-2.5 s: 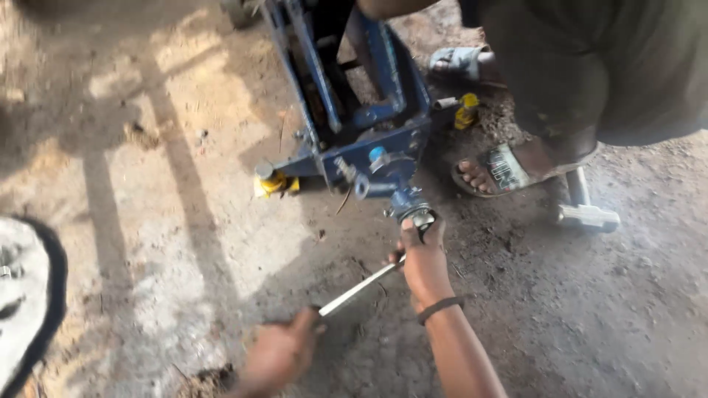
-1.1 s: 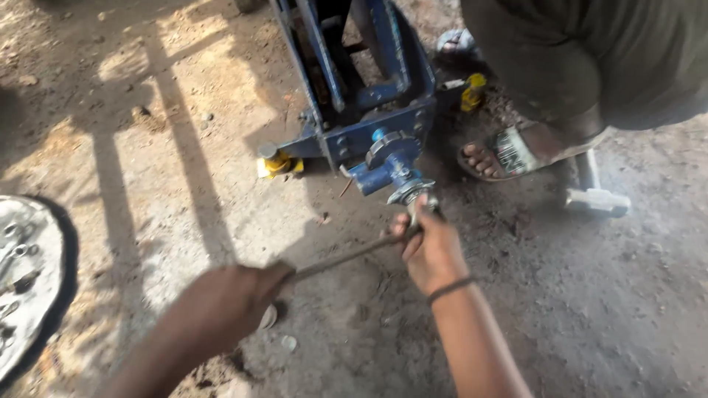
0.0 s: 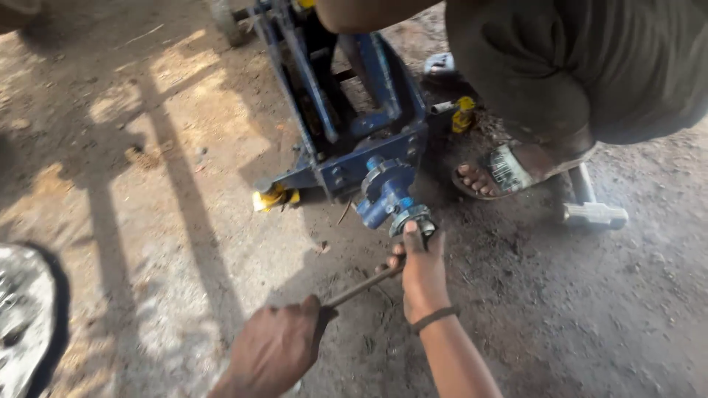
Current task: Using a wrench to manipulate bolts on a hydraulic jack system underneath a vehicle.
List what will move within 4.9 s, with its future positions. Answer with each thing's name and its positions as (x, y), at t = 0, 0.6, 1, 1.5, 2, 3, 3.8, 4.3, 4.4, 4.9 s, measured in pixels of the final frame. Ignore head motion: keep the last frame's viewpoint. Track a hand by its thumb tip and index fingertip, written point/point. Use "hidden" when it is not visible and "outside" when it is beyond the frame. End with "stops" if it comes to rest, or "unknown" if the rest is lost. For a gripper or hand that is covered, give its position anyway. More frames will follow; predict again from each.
long steel wrench: (360, 287) (374, 296) (383, 301) (377, 280) (367, 295) (357, 285) (373, 306) (368, 293) (374, 297) (372, 283)
left hand: (333, 310)/(311, 315) (350, 330)/(339, 331) (374, 325)/(359, 326) (356, 307)/(344, 309) (352, 306)/(339, 311) (320, 316)/(317, 324) (348, 335)/(338, 328) (328, 332)/(326, 324) (342, 331)/(336, 321) (313, 328)/(330, 296)
right hand: (408, 223)/(414, 225) (410, 234)/(421, 230) (420, 235)/(425, 235) (416, 224)/(420, 231) (426, 228)/(415, 234) (434, 224)/(413, 231) (421, 231)/(437, 218) (415, 222)/(412, 225) (413, 224)/(426, 221) (428, 223)/(416, 230)

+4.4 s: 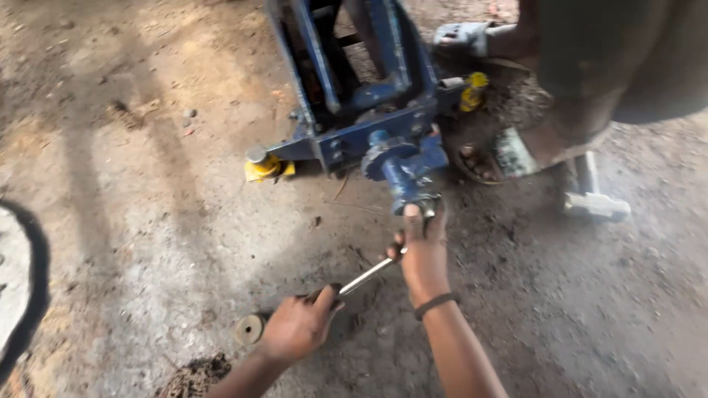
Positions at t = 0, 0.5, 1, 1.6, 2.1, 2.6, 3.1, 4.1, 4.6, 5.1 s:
long steel wrench: (368, 274) (367, 261) (378, 264) (374, 264) (367, 278) (380, 289) (373, 267) (390, 298) (370, 269) (381, 266)
blue jack screw drive head: (402, 175) (406, 166) (408, 167) (406, 167) (404, 172) (407, 189) (410, 174) (410, 175) (417, 179) (411, 168)
left hand: (333, 306)/(328, 296) (305, 302)/(323, 271) (341, 303)/(342, 284) (342, 261)/(346, 240) unknown
right hand: (414, 203)/(427, 200) (429, 202)/(416, 209) (419, 205)/(426, 204) (425, 200)/(425, 205) (433, 212)/(420, 218) (427, 215)/(435, 215) (438, 206)/(424, 217) (430, 219)/(436, 209) (439, 204)/(429, 216) (423, 211)/(426, 213)

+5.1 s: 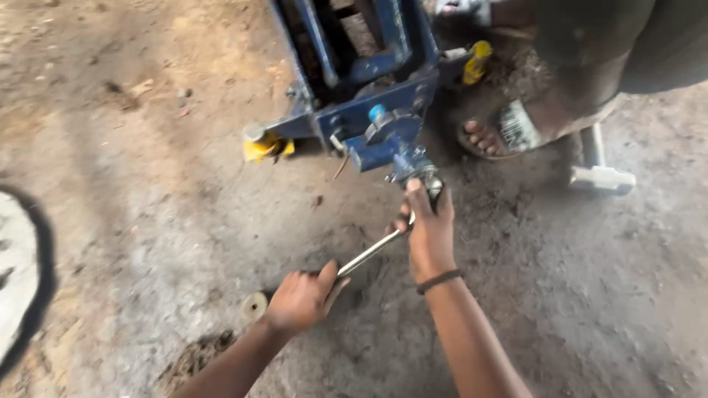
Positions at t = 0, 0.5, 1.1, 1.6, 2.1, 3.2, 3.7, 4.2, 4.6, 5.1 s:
long steel wrench: (372, 251) (356, 257) (353, 269) (365, 268) (356, 262) (371, 252) (351, 278) (360, 264) (355, 271) (351, 258)
blue jack screw drive head: (398, 149) (392, 158) (390, 165) (394, 167) (398, 160) (409, 148) (397, 163) (405, 161) (407, 158) (402, 156)
left hand: (342, 293)/(326, 286) (317, 290)/(302, 280) (312, 306)/(294, 305) (334, 300)/(319, 290) (302, 309)/(304, 285) (316, 298)/(316, 280) (309, 314)/(306, 300) (315, 303)/(312, 290) (303, 307)/(310, 276) (292, 299)/(315, 261)
right hand: (411, 192)/(414, 195) (419, 183)/(409, 194) (422, 194)/(415, 208) (409, 193)/(416, 187) (428, 194)/(416, 207) (416, 189)/(414, 188) (428, 200)/(416, 207) (415, 196)/(415, 196) (427, 206)/(428, 197) (414, 194)/(423, 187)

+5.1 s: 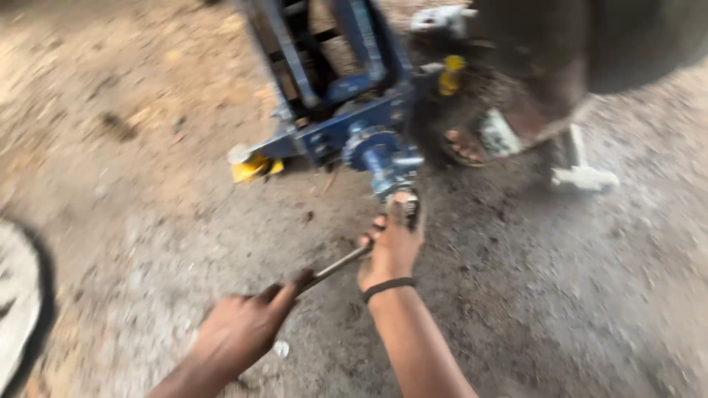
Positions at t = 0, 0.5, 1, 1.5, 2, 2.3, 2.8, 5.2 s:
long steel wrench: (338, 264) (346, 270) (345, 266) (343, 282) (348, 271) (355, 274) (340, 265) (345, 264)
left hand: (285, 308)/(306, 269) (298, 318)/(299, 299) (303, 315)/(296, 302) (290, 333)/(292, 307) (299, 319)/(296, 305) (323, 313)/(310, 314) (275, 316)/(273, 318) unknown
right hand: (395, 198)/(405, 191) (399, 212)/(420, 196) (396, 207)/(418, 196) (401, 224)/(413, 209) (398, 215)/(390, 215) (397, 228)/(384, 239) (401, 218)/(373, 226) (404, 209)/(390, 226)

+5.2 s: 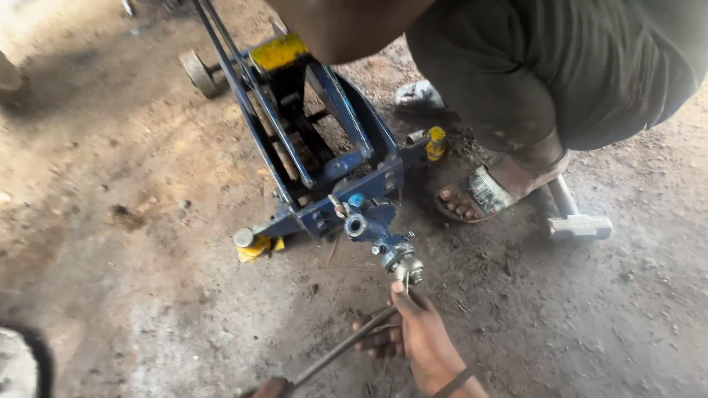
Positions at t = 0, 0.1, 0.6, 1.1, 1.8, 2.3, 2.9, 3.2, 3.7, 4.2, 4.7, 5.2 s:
long steel wrench: (343, 346) (349, 348) (374, 365) (344, 359) (334, 366) (349, 360) (324, 360) (340, 366) (334, 385) (332, 365) (338, 383) (340, 365)
right hand: (399, 281)/(387, 299) (401, 287)/(401, 307) (413, 299)/(405, 307) (406, 286)/(391, 302) (406, 298)/(394, 315) (386, 305)/(390, 298) (397, 292)/(388, 308) (382, 302)/(382, 297) (397, 308)/(389, 314) (381, 300)/(382, 297) (397, 311)/(384, 312) (389, 303)/(384, 307)

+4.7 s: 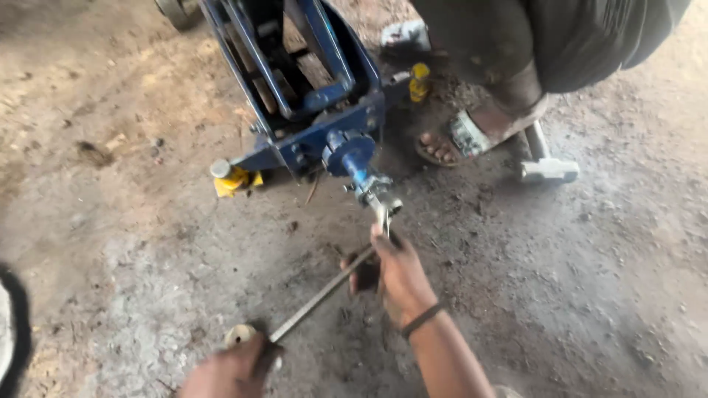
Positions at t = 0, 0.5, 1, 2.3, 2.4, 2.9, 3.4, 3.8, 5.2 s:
long steel wrench: (322, 294) (324, 280) (318, 293) (343, 298) (328, 302) (318, 268) (334, 287) (316, 269) hidden
blue jack screw drive head: (355, 165) (363, 164) (358, 163) (361, 162) (359, 162) (359, 163) (358, 169) (359, 163) (367, 152)
left hand: (279, 353)/(269, 337) (285, 325)/(274, 326) (264, 352)/(253, 337) (303, 367)/(297, 353) (276, 367)/(275, 351) (284, 311)/(270, 307) (314, 318)/(302, 318) (270, 310)/(260, 311) unknown
right hand: (379, 227)/(366, 230) (371, 222)/(366, 228) (383, 222)/(371, 236) (384, 230)/(379, 246) (389, 225)/(379, 240) (372, 214)/(362, 224) (366, 229)/(363, 237) (374, 216)/(365, 227) unknown

